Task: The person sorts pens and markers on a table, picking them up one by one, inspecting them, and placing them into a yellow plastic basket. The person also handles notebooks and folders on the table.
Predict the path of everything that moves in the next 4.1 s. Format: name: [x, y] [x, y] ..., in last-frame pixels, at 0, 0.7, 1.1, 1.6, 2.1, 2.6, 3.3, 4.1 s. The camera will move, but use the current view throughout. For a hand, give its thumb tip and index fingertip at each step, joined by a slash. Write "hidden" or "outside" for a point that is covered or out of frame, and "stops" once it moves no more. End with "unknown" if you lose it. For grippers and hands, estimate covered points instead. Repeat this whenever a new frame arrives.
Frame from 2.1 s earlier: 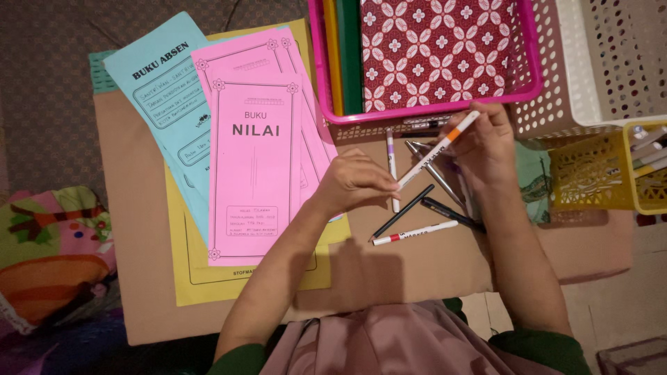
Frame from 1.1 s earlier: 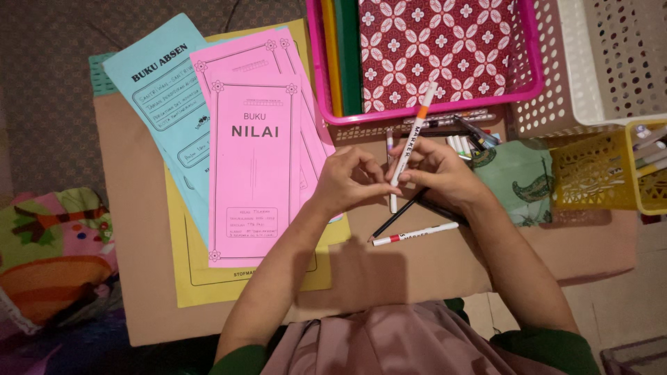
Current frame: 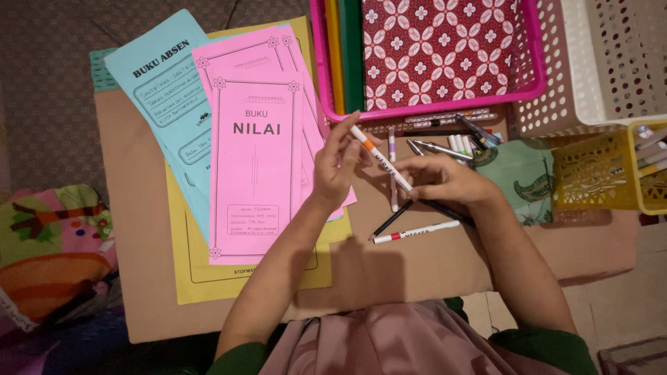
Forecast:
white marker with orange band: [381, 159] [418, 133] [414, 132] [411, 134] [398, 137] [403, 143] [387, 146] [348, 171]
left hand: [356, 143]/[355, 113] [366, 149]/[364, 139] [367, 147]/[362, 135] [364, 146]/[357, 137] [357, 145]/[347, 137] [357, 143]/[346, 153] [343, 133]/[341, 158] [384, 169]/[365, 181]
right hand: [413, 195]/[391, 168] [480, 126]/[463, 124] [479, 125]/[469, 119] [469, 129]/[464, 124] [457, 128]/[452, 131] [455, 124]/[449, 138] [441, 136]/[438, 156] [402, 169]/[396, 154]

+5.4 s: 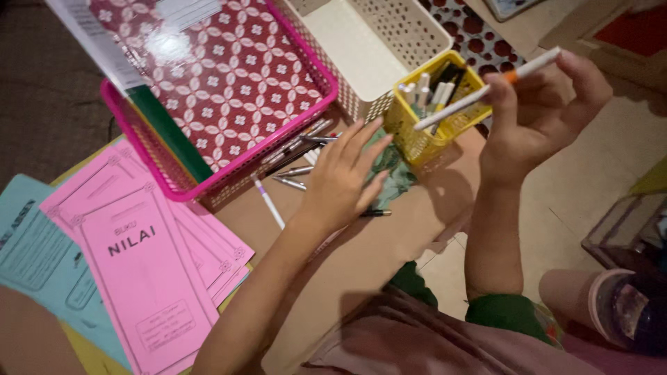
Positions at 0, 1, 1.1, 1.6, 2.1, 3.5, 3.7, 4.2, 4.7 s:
white marker with orange band: [488, 90] [470, 89] [468, 89] [468, 89] hidden hidden hidden hidden hidden
white marker with purple band: [270, 203] [270, 203] [270, 203] [270, 203] hidden hidden [256, 199] [253, 191] [239, 193]
left hand: [384, 176]/[385, 137] [424, 168]/[446, 124] [425, 168]/[447, 122] [424, 165]/[435, 109] [290, 198]/[293, 171] [270, 209]/[251, 173] [273, 208]/[244, 183] [262, 196]/[254, 174] [250, 202]/[234, 181]
right hand: [497, 79]/[565, 62] [486, 85]/[487, 81] [489, 86]/[483, 85] [487, 78]/[503, 62] [312, 186]/[310, 171] [280, 182]/[274, 173] [280, 179]/[271, 168] [285, 171]/[277, 163] [293, 162]/[280, 161]

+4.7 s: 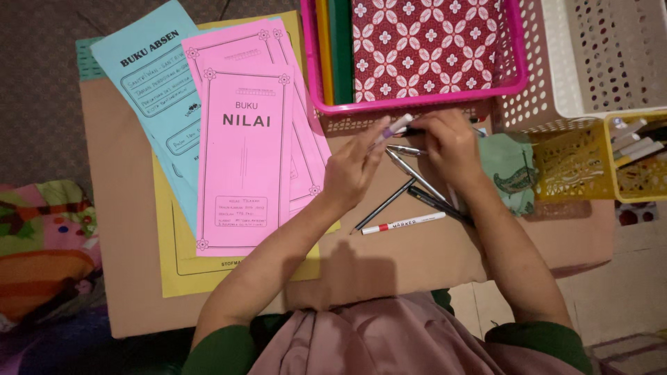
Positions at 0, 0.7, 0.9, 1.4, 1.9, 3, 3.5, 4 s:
white marker with purple band: [382, 136] [400, 136] [393, 136] [389, 123] [416, 131] [407, 141] stops
silver pen: [410, 150] [410, 150] [410, 150] [410, 150] [410, 150] [410, 150] [418, 149] [420, 129]
white marker with black band: hidden [414, 144] [439, 135] [423, 123] hidden [404, 128] stops
left hand: [380, 150]/[381, 122] [387, 149]/[390, 132] [385, 147]/[388, 128] [377, 146]/[376, 130] [391, 154]/[395, 134] [390, 159]/[394, 147] [393, 155]/[395, 141] [364, 133]/[367, 130]
right hand: [426, 133]/[416, 125] [415, 147]/[415, 134] [433, 138]/[434, 126] [435, 127]/[441, 115] [419, 148]/[427, 125] [424, 148]/[431, 135] [420, 155]/[426, 146] [453, 133]/[452, 120]

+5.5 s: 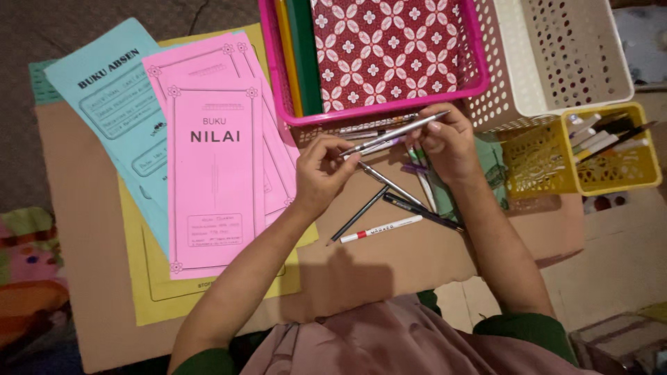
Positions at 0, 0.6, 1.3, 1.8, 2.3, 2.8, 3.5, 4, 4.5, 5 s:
left hand: [357, 157]/[349, 148] [357, 157]/[350, 146] [358, 153]/[351, 143] [361, 156]/[354, 147] [364, 159]/[358, 152] [363, 159]/[359, 154] [362, 157]/[360, 150] [364, 159]/[358, 146] [365, 158]/[364, 141] [359, 158]/[362, 149]
right hand: [433, 125]/[425, 112] [430, 126]/[419, 114] [425, 128]/[415, 117] [424, 129]/[417, 119] [418, 134]/[414, 120] [409, 141]/[407, 127] [408, 139]/[403, 130] [409, 138]/[402, 129] [407, 140]/[401, 130] [405, 144]/[398, 132]

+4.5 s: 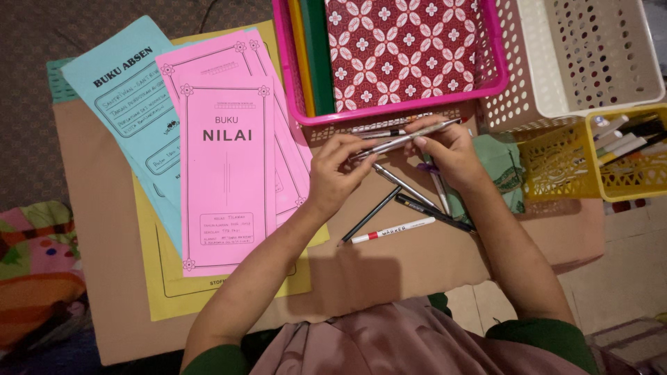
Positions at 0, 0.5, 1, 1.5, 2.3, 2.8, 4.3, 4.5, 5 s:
left hand: [374, 159]/[373, 141] [368, 159]/[371, 150] [367, 161]/[370, 154] [367, 161]/[370, 154] [376, 162]/[374, 152] [373, 162]/[374, 156] [363, 150]/[367, 168] [362, 150]/[366, 169] [368, 157]/[367, 176]
right hand: [418, 141]/[412, 130] [415, 145]/[408, 132] [415, 142]/[405, 133] [416, 144]/[405, 135] [419, 142]/[409, 137] [415, 147]/[406, 140] [415, 140]/[409, 130] [416, 136]/[418, 119] [425, 133]/[434, 115]

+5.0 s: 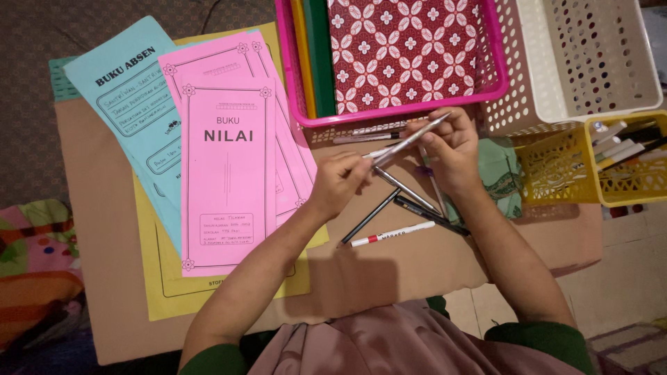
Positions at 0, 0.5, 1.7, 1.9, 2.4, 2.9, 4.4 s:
silver pen: [410, 141] [416, 158] [425, 159] [424, 160] [426, 151] [425, 147] [420, 143]
left hand: [369, 159]/[368, 178] [393, 228]/[386, 206] [397, 219]/[379, 201] [397, 219]/[381, 200] [393, 194]/[380, 188] [390, 191]/[377, 187] [373, 171]/[370, 171]
right hand: [425, 136]/[435, 118] [430, 140]/[430, 120] [439, 151]/[442, 129] [438, 152]/[443, 131] [438, 142]/[454, 115] [438, 141]/[471, 103] [434, 138]/[463, 101]

